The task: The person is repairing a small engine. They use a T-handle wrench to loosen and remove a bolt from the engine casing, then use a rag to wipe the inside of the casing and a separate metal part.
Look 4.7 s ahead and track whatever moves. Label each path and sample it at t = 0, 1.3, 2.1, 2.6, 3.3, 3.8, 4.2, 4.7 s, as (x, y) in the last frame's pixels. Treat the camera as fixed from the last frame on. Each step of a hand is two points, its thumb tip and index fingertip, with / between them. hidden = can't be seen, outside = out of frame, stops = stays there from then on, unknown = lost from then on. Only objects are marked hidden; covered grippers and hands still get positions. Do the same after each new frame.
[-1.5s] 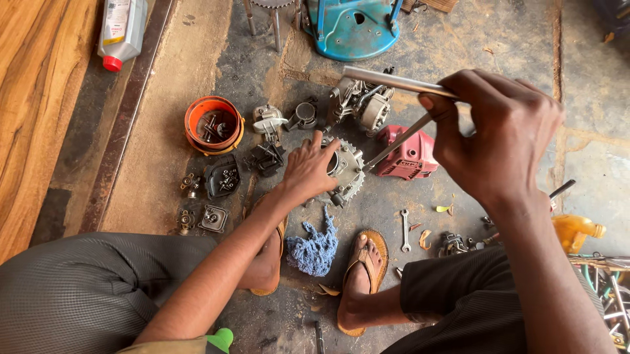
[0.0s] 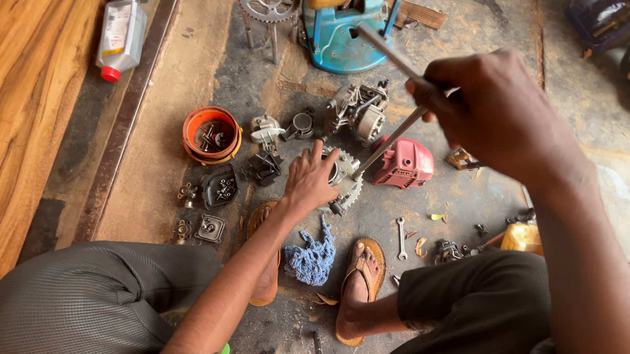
steel T-handle wrench: (411, 118) (414, 125) (415, 99) (383, 97) (382, 136) (395, 142) (397, 131) (391, 138)
grey metal engine casing with toothed ring base: (337, 177) (337, 178) (341, 180) (331, 185) (334, 192) (341, 184) (334, 171) (330, 173)
left hand: (333, 188)/(334, 150) (334, 190)/(335, 149) (340, 191)/(336, 156) (339, 190)/(333, 160) (338, 193)/(335, 162) (346, 195)/(334, 155) (354, 193)/(332, 154) (345, 183)/(339, 151)
right hand: (415, 84)/(423, 100) (417, 86)/(428, 98) (418, 60)/(419, 84) (364, 86)/(364, 73) (356, 135)/(365, 109) (362, 122)/(388, 123) (411, 111)/(403, 112) (406, 108)/(419, 134)

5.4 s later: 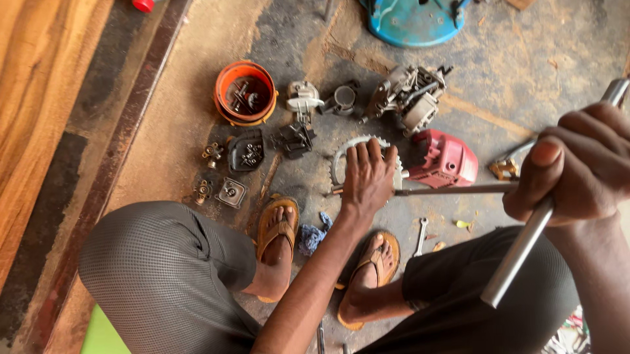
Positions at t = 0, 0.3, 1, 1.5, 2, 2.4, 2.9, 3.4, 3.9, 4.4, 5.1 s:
steel T-handle wrench: (492, 188) (486, 189) (514, 203) (492, 213) (496, 205) (491, 189) (475, 165) (485, 164) (501, 153) (472, 160) (472, 179)
left hand: (376, 167)/(385, 152) (374, 164)/(380, 151) (382, 188)/(392, 145) (382, 179)/(387, 146) (377, 176)/(389, 160) (378, 174)/(392, 155) (381, 176)/(394, 152) (388, 191)/(397, 153) (384, 181)/(400, 152) (384, 182)/(394, 165) (389, 172)/(406, 159)
right hand: (552, 137)/(551, 187) (540, 144)/(541, 191) outside/(591, 172) (627, 201)/(574, 202) outside/(567, 214) (628, 178)/(563, 177) (564, 106)/(546, 108) (571, 122)/(514, 159) (583, 115)/(587, 115) (493, 163)/(473, 143) (507, 182)/(537, 159)

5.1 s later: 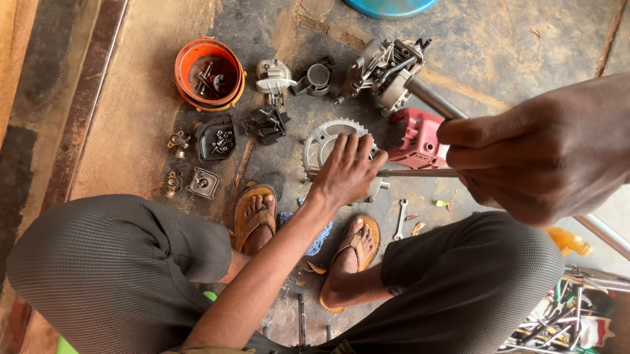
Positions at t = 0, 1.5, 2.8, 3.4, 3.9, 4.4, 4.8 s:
steel T-handle wrench: (443, 172) (587, 159) (387, 291) hidden hidden hidden hidden
small silver spanner: (401, 219) (401, 219) (401, 219) (401, 219) (397, 216) (390, 212) (382, 206)
grey metal engine casing with toothed ring base: (345, 160) (346, 170) (310, 151) (317, 168) (344, 169) (343, 162) (345, 162)
left hand: (367, 163)/(383, 148) (371, 177)/(367, 154) (301, 178)/(322, 155) (314, 169)/(332, 153) (357, 194)/(352, 156) (363, 170)/(341, 136) (370, 162)/(345, 136)
right hand: (478, 175)/(508, 149) outside (403, 276)/(416, 274) (405, 240)/(413, 234) (514, 263)/(520, 248) unknown

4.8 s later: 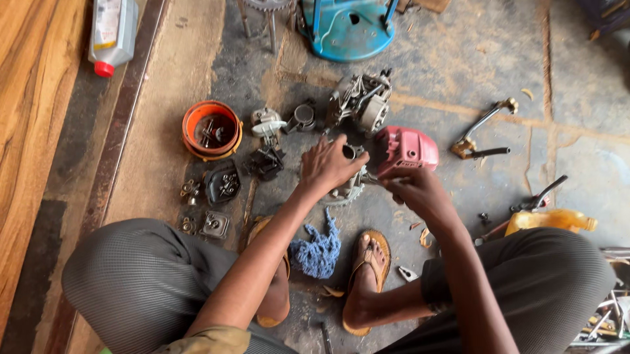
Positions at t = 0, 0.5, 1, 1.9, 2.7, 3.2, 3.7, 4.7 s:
small silver spanner: (379, 181) (369, 179) (345, 192) (361, 194) (360, 179) (361, 175) (348, 198) (360, 177)
left hand: (365, 159)/(340, 145) (366, 157)/(347, 149) (363, 151)/(347, 150) (363, 149)/(347, 150) (362, 148)/(348, 148) (361, 149)/(347, 148) stops
right hand: (385, 183)/(380, 180) (371, 180)/(370, 179) (336, 193)/(344, 187) (355, 194)/(357, 184) (367, 182)/(365, 179) (367, 180)/(365, 180) (348, 191)/(352, 184) (368, 182)/(364, 178)

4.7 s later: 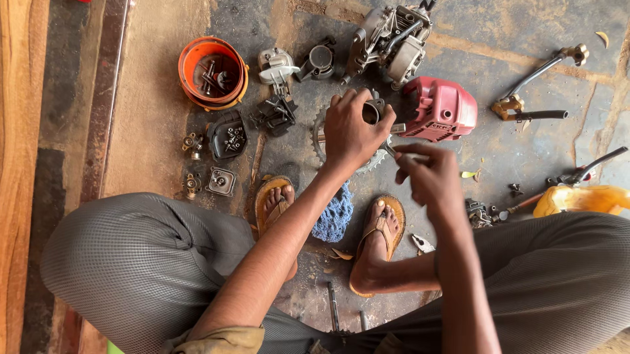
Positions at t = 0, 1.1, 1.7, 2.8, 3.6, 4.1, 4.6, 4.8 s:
small silver spanner: (391, 150) (380, 161) (393, 147) (391, 156) (393, 142) (389, 146) (386, 151) (388, 169)
left hand: (389, 108)/(371, 108) (388, 107)/(371, 109) (390, 103)/(374, 100) (390, 103)/(378, 102) (387, 101)/(377, 101) (388, 103)/(378, 101) (390, 104)/(379, 104) (397, 114)/(384, 111)
right hand: (399, 156)/(394, 148) (380, 174)/(380, 165) (399, 148)/(393, 136) (397, 165)/(394, 145) (399, 145)/(394, 137) (396, 150)/(396, 142) (391, 156)/(389, 150) (385, 167)/(383, 159)

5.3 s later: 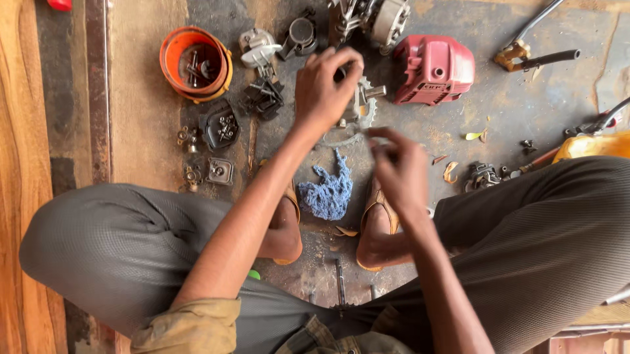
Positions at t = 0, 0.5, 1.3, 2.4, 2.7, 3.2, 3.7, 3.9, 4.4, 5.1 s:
small silver spanner: (369, 139) (341, 119) hidden (330, 137) (338, 120) (338, 118) (338, 116) (343, 110) (356, 107) (339, 123)
grey metal engine casing with toothed ring base: (348, 96) (347, 85) (340, 88) (342, 80) (339, 79) (337, 81) (338, 80) (336, 76) (341, 77) (346, 75)
left hand: (362, 66)/(357, 69) (363, 61)/(361, 58) (342, 47)/(341, 48) (342, 43)/(342, 46) (342, 45)/(343, 52) (342, 44)/(340, 47) (344, 45)/(342, 49) (346, 43)/(341, 45) (373, 76)/(347, 53) (368, 77)/(347, 35)
right hand: (374, 142)/(368, 128) (347, 124)/(343, 113) (302, 128)/(327, 112) (317, 136)/(325, 127) (336, 127)/(335, 121) (319, 122)/(331, 114) (336, 117)/(335, 114) (337, 111)/(334, 111) (340, 105)/(345, 114) (336, 119)/(334, 115)

